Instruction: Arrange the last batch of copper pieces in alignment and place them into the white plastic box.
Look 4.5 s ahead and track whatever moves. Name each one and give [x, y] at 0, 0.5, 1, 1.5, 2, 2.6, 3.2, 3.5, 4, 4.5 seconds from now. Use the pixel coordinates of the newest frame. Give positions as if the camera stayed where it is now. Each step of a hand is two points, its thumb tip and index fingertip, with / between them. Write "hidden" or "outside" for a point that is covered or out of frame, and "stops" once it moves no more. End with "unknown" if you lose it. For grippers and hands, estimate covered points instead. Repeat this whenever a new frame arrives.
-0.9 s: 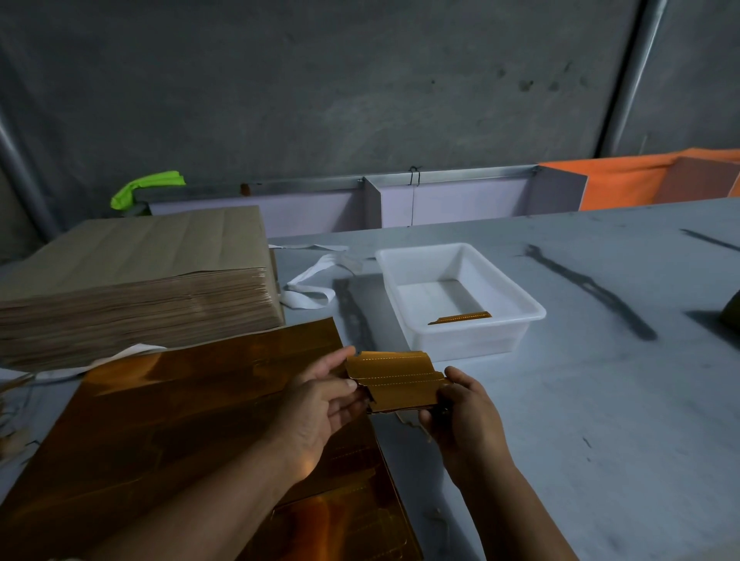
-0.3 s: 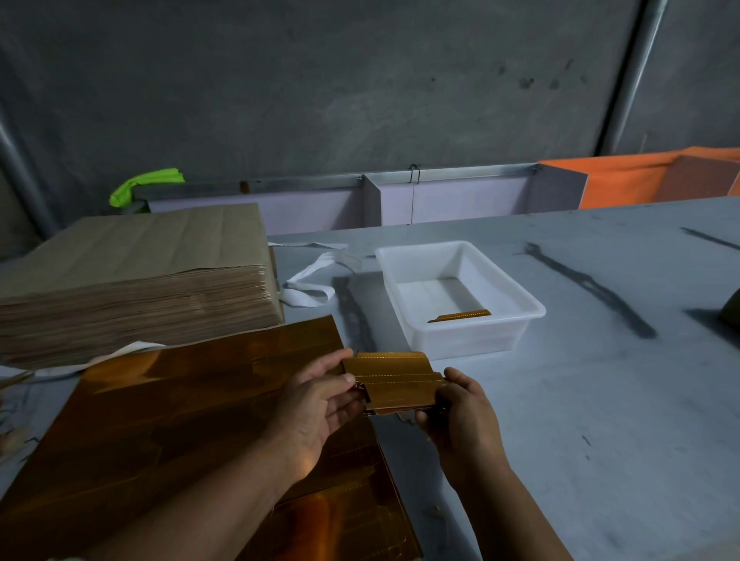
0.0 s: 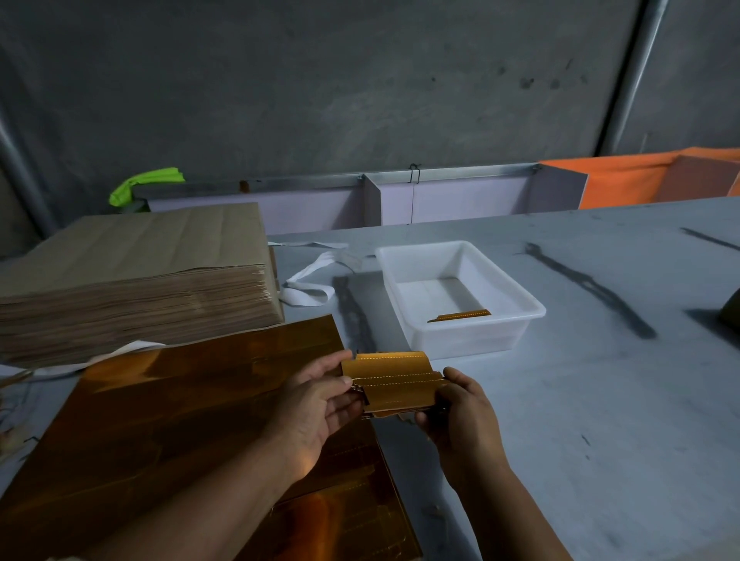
stack of copper-colored pieces: [393, 383] [393, 383] [385, 386] [375, 368] [382, 376] [385, 382] [380, 380] [385, 381] [393, 372] [395, 332]
left hand: [350, 384]/[354, 352] [351, 375]/[354, 353] [369, 390]/[357, 364] [356, 378]/[342, 355] [363, 387]/[352, 361] [362, 393]/[350, 366] [363, 391]/[353, 355] [363, 389]/[347, 364] [361, 379]/[360, 351] [363, 340]/[359, 315]
right hand: [439, 389]/[439, 367] [438, 387]/[438, 365] [427, 379]/[431, 354] [361, 412]/[368, 372] [378, 398]/[373, 378] [397, 377]/[399, 360] [410, 369]/[396, 368] [416, 380]/[411, 380] [424, 371]/[422, 373] [415, 352]/[412, 343]

